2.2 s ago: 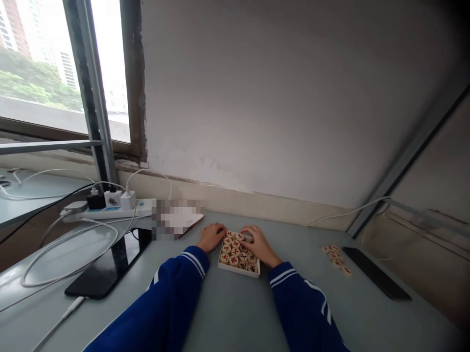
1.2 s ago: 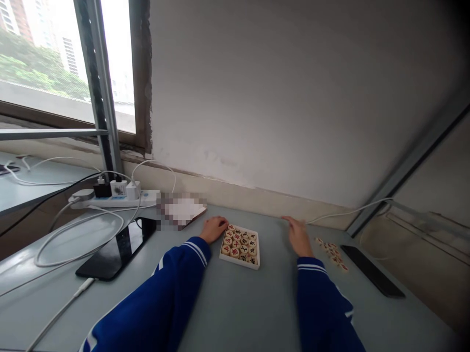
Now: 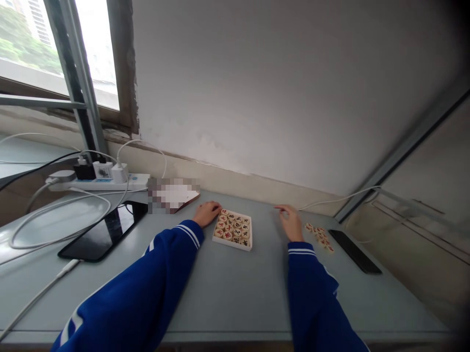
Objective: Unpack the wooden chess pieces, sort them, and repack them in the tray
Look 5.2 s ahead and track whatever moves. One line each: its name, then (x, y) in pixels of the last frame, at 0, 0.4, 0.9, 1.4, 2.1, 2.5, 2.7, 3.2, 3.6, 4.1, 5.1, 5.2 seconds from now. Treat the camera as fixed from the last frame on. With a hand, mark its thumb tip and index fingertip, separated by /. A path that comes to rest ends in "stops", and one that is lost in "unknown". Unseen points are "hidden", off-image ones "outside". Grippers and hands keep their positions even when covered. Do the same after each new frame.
round wooden chess piece: hidden hidden hidden hidden (227, 236) (228, 236) (244, 224) hidden hidden hidden hidden hidden
right hand: (279, 216)/(272, 212) (235, 233)/(227, 224) (235, 231)/(232, 223) unknown

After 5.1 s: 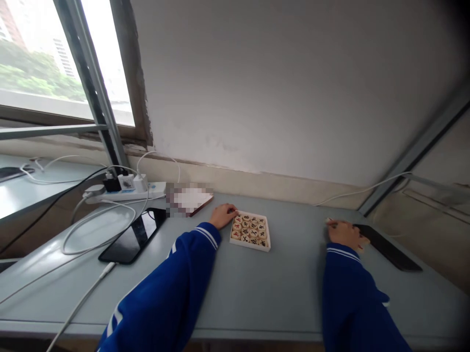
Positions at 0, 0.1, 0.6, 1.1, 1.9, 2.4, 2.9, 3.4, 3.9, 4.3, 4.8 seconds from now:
round wooden chess piece: hidden hidden (246, 215) (322, 222) hidden hidden hidden hidden hidden hidden hidden
round wooden chess piece: hidden hidden hidden hidden hidden (235, 234) (236, 233) (237, 233) (292, 214) hidden hidden
right hand: (329, 221)/(324, 220) (312, 214)/(307, 211) (250, 218)/(246, 212) (324, 223)/(319, 222) (250, 222)/(247, 218) unknown

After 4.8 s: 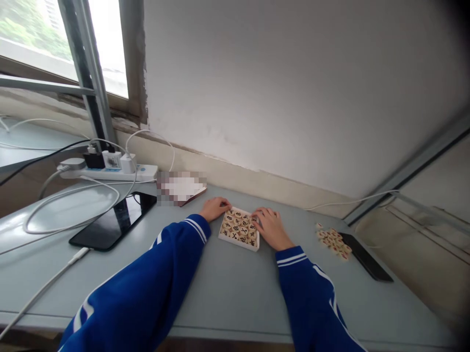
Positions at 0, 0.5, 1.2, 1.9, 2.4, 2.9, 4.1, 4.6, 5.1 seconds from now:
round wooden chess piece: hidden hidden hidden (253, 226) (276, 216) hidden hidden hidden hidden
round wooden chess piece: hidden hidden hidden hidden hidden (251, 235) (252, 235) (259, 226) hidden
right hand: (254, 221)/(252, 217) (256, 218)/(254, 215) (264, 218)/(262, 208) (254, 227)/(251, 225) (271, 219)/(271, 216) (270, 224)/(265, 214) (251, 236)/(252, 234) (257, 230)/(257, 225) (282, 223)/(280, 214)

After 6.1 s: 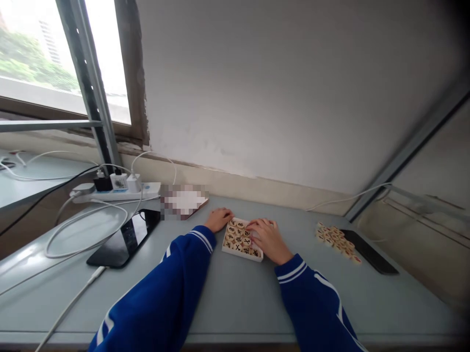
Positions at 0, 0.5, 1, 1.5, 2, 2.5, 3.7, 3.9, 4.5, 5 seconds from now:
round wooden chess piece: (250, 227) (251, 227) (274, 219) hidden hidden hidden hidden hidden hidden hidden
round wooden chess piece: hidden hidden hidden (247, 237) (248, 236) (274, 214) hidden hidden hidden hidden
round wooden chess piece: hidden hidden hidden hidden hidden hidden hidden hidden (254, 246) (258, 226)
right hand: (253, 235)/(247, 230) (252, 232)/(249, 228) (276, 221)/(274, 212) (283, 226)/(277, 218) (254, 235)/(244, 235) (276, 219)/(275, 213) (252, 243)/(249, 239) (265, 230)/(263, 227) (254, 246)/(251, 241) (259, 228)/(257, 224)

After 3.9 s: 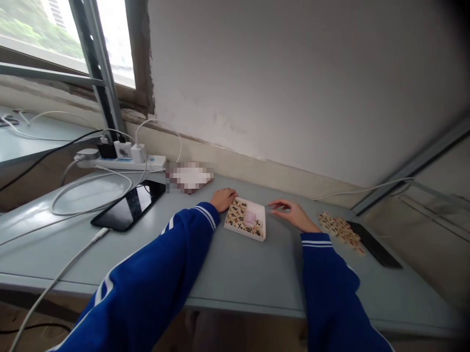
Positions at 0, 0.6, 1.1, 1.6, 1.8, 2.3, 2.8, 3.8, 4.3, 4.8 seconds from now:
round wooden chess piece: hidden (257, 226) (263, 208) hidden hidden hidden hidden hidden hidden hidden
right hand: (270, 212)/(267, 209) (258, 226)/(254, 221) (264, 210)/(262, 206) (286, 204)/(280, 195) (308, 214)/(301, 202) (253, 225)/(252, 224) (249, 233)/(247, 227) (280, 206)/(276, 198) (303, 207)/(299, 198) (262, 230)/(262, 227)

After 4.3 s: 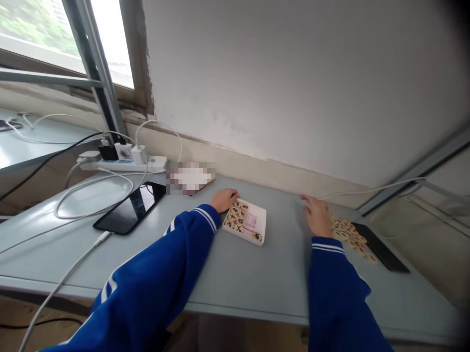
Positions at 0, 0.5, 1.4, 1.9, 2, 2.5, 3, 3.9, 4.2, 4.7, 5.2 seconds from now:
round wooden chess piece: hidden hidden (246, 207) (245, 204) (246, 205) (261, 208) hidden hidden hidden hidden hidden
round wooden chess piece: hidden hidden hidden hidden hidden hidden hidden hidden (243, 215) (265, 202) (305, 211)
right hand: (306, 208)/(301, 199) (263, 232)/(263, 229) (317, 216)/(315, 204) (251, 210)/(240, 204) (250, 211)/(242, 206) (266, 208)/(264, 202) (253, 216)/(249, 209) (312, 212)/(308, 211) (269, 208)/(263, 201) (266, 205)/(265, 200) (310, 215)/(302, 212)

